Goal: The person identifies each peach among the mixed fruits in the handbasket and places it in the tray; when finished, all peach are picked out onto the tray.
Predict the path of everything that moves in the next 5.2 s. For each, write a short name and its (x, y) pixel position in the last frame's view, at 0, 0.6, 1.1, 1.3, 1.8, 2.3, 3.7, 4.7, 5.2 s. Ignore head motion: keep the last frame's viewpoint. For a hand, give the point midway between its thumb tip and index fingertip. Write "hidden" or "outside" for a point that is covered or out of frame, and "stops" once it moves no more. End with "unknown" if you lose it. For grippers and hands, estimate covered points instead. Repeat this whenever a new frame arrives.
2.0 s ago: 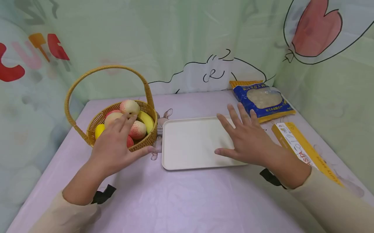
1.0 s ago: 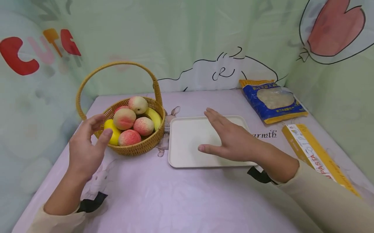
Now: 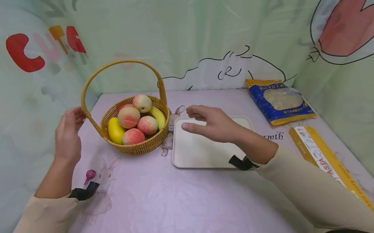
left hand: (87, 109) (97, 107) (99, 109) stops
right hand: (193, 117) (175, 111) (161, 109) (159, 109) (152, 103) (144, 107) (135, 114) (135, 118) (138, 114)

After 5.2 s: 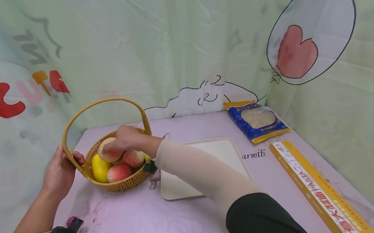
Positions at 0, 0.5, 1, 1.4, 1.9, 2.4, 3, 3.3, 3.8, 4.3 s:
yellowish peach with red blush: (110, 150) (114, 143) (125, 135) (143, 131) (163, 135) (170, 144) (169, 148) stops
right hand: (121, 148) (122, 142) (134, 133) (152, 128) (172, 134) (179, 142) (178, 147) (178, 146) (177, 136) (168, 131)

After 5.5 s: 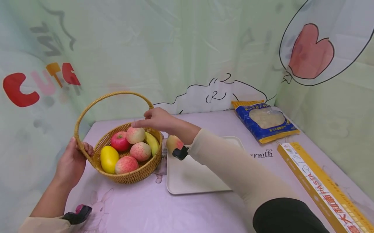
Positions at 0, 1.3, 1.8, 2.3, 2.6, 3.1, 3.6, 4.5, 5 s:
pale cream and pink peach: (136, 135) (136, 135) (136, 134) (136, 134) (136, 131) (134, 129) (141, 130) (174, 122) (187, 123)
right hand: (148, 120) (139, 127) (140, 134) (141, 134) (143, 131) (143, 129) (150, 131) (181, 121) (194, 122)

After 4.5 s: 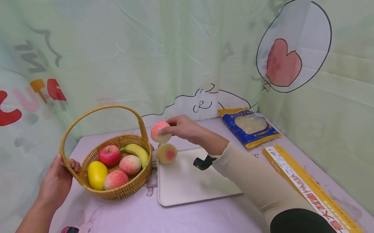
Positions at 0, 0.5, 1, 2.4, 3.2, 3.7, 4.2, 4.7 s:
pale cream and pink peach: (161, 132) (174, 132) (184, 141) (183, 155) stops
right hand: (169, 131) (182, 131) (193, 139) (191, 142) (162, 142) (147, 146) (140, 153) (139, 158)

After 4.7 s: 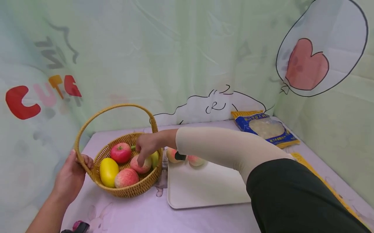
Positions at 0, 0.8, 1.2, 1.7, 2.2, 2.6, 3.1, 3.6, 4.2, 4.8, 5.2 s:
pink speckled peach: (141, 164) (140, 164) (140, 157) (146, 153) (160, 147) (175, 153) (178, 169) (181, 175) (188, 183) stops
right hand: (151, 158) (152, 163) (151, 158) (156, 154) (169, 147) (184, 153) (188, 170) (190, 177) (192, 173) (190, 163) (183, 156)

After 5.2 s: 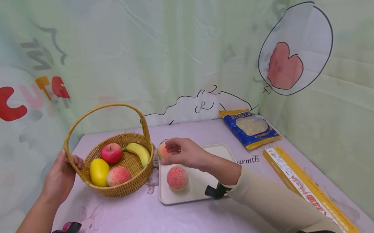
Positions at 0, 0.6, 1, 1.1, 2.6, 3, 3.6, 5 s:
reddish pink speckled peach: (119, 177) (119, 177) (119, 177) (119, 177) (119, 177) (119, 176) (119, 173) (149, 146)
right hand: (172, 153) (151, 151) (142, 149) (141, 150) (123, 166) (124, 175) (126, 172) (158, 143)

